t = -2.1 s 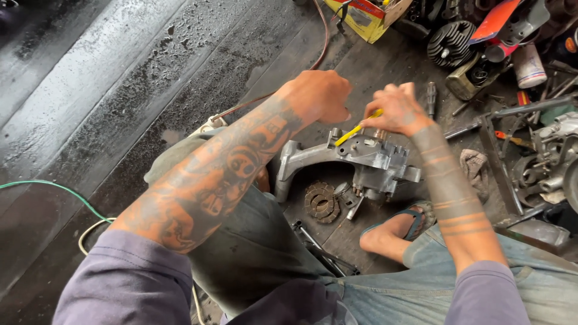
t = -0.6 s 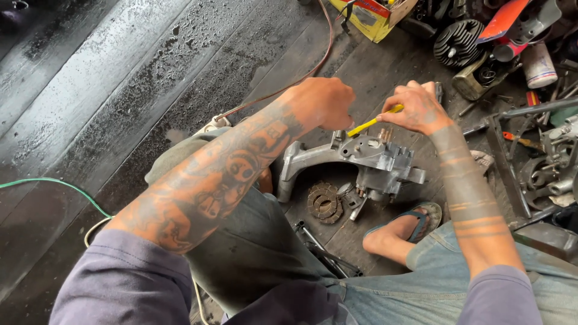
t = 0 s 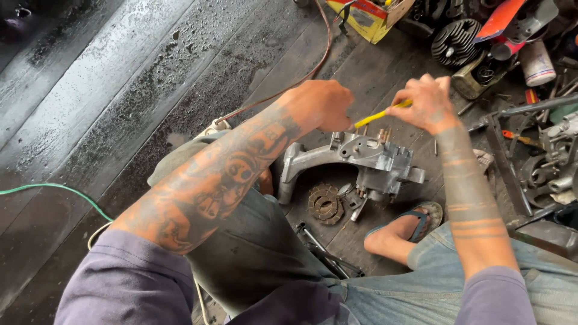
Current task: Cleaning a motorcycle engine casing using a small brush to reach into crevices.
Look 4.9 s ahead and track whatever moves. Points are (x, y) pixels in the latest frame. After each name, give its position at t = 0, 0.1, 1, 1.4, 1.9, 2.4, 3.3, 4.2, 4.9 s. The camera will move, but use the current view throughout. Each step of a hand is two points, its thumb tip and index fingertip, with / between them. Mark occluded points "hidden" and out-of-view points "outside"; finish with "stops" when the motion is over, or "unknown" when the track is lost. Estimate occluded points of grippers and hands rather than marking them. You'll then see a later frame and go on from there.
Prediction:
small yellow brush: (379, 116) (367, 127) (427, 144) (417, 149) (413, 148) (421, 151) (416, 151) (428, 144) (399, 133)
left hand: (348, 124)/(331, 115) (347, 124)/(330, 116) (339, 120)/(327, 103) (338, 162)/(332, 149) (325, 166)/(352, 134) (324, 167)/(349, 134) (323, 169)/(344, 134) (325, 165)/(340, 142) (309, 187)/(316, 175)
right hand: (389, 112)/(399, 108) (376, 123)/(386, 120) (440, 153)/(446, 154) (432, 155)/(435, 157) (424, 156)/(426, 161) (438, 160)/(437, 165) (429, 160)/(431, 163) (439, 152)/(445, 152) (411, 133)/(421, 131)

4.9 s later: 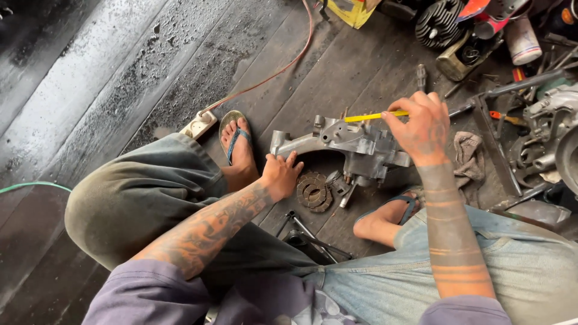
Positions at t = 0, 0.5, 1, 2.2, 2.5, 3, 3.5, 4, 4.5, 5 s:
small yellow brush: (372, 116) (358, 122) (349, 131) (361, 117) (358, 119) (371, 112) (356, 119) (378, 116) (381, 123) (395, 119)
left hand: (293, 177)/(300, 164) (298, 184)/(301, 178) (299, 175)/(300, 171) (305, 170)/(298, 160) (305, 169)/(298, 158) (300, 170)/(296, 165) (302, 169)/(295, 165) stops
right hand: (384, 116)/(392, 113) (372, 122)/(376, 119) (361, 127)/(366, 128) (374, 117)/(379, 117) (371, 121)/(375, 119) (384, 115)/(388, 113) (370, 121)/(373, 120) (392, 120)/(394, 117) (400, 122)/(401, 122) (412, 124)/(412, 120)

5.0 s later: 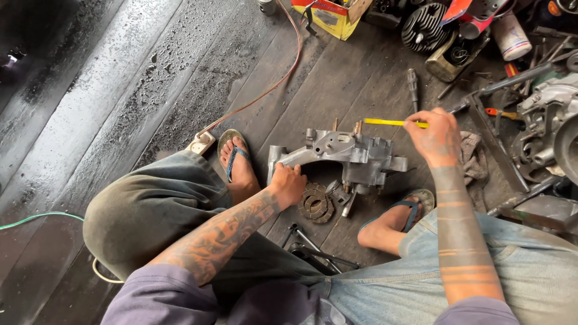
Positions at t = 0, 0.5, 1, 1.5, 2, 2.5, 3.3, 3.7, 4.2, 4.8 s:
small yellow brush: (391, 123) (388, 122) (385, 121) (393, 121) (388, 121) (378, 125) (386, 119) (379, 123) stops
left hand: (306, 177)/(297, 175) (304, 176)/(297, 177) (301, 181)/(297, 177) (300, 180)/(298, 175) (294, 190)/(295, 172) stops
right hand: (408, 126)/(409, 122) (404, 126)/(405, 123) (400, 125)/(403, 121) (409, 124)/(410, 123) (403, 124)/(403, 122) (393, 127)/(393, 125) (401, 123)/(403, 121) (392, 127)/(395, 124) (401, 127)/(402, 127) (398, 128)/(399, 126)

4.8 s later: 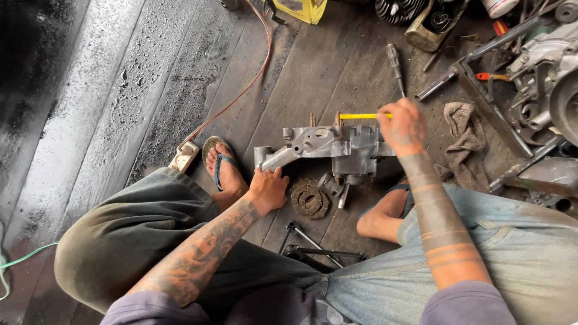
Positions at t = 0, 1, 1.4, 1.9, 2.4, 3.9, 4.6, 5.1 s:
small yellow brush: (363, 116) (388, 97) (359, 113) (357, 107) (362, 111) (382, 98) (373, 126) (350, 132)
left hand: (283, 196)/(283, 178) (393, 195)/(409, 196) (361, 200)/(381, 217) (361, 197)/(401, 192) (396, 197)/(390, 224) (384, 224)/(382, 233) (309, 234)/(301, 229) (311, 217)/(302, 209)
right hand: (380, 117)/(381, 115) (404, 104)/(406, 103) (378, 117)/(377, 115) (374, 110)/(375, 110) (380, 112)/(381, 111) (397, 109)/(397, 107) (391, 126)/(394, 123) (371, 131)/(376, 132)

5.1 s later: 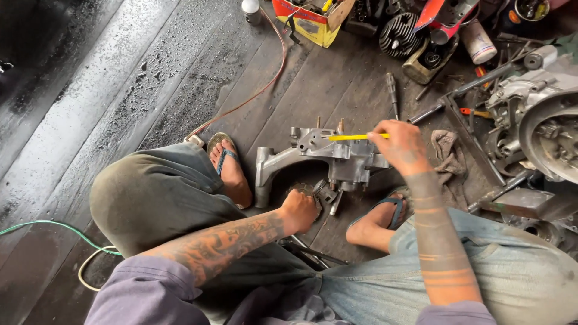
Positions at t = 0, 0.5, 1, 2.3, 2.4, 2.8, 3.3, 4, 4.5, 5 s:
small yellow brush: (355, 137) (365, 136) (339, 141) (346, 138) (348, 138) (352, 139) (347, 139) (344, 145) (339, 145) (337, 147)
right hand: (374, 137)/(377, 139) (380, 137)/(383, 142) (357, 142)/(362, 146) (366, 141)/(370, 146) (368, 139)/(372, 144) (368, 139)/(372, 143) (366, 139)/(370, 144) (365, 147)/(363, 148) (360, 154)/(358, 151) (355, 162)/(356, 158)

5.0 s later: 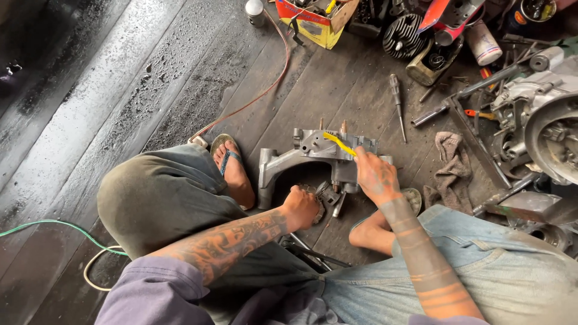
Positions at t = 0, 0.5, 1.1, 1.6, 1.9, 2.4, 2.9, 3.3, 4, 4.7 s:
small yellow brush: (342, 145) (353, 144) (371, 151) (440, 126) (444, 131) (454, 130) (458, 126) (458, 123) (464, 117) (466, 120)
silver engine casing with curved arm: (327, 154) (327, 154) (327, 154) (327, 154) (328, 152) (326, 147) (312, 128) (294, 126) (293, 124) (307, 126)
left hand: (310, 213)/(305, 206) (309, 210)/(304, 207) (313, 201)/(312, 192) (340, 139)/(352, 128) (325, 146)/(348, 130) (316, 146)/(340, 111) (289, 133)/(303, 79) (281, 121)/(276, 79) (280, 105)/(264, 84) (269, 157)/(300, 143)
right hand: (360, 160)/(361, 157) (373, 154)/(371, 154) (393, 160)/(388, 157) (464, 149)/(460, 139) (467, 153)/(464, 146) (479, 151)/(474, 141) (481, 148)/(478, 145) (477, 143)/(477, 145) (483, 138)/(474, 137) (485, 148)/(475, 144)

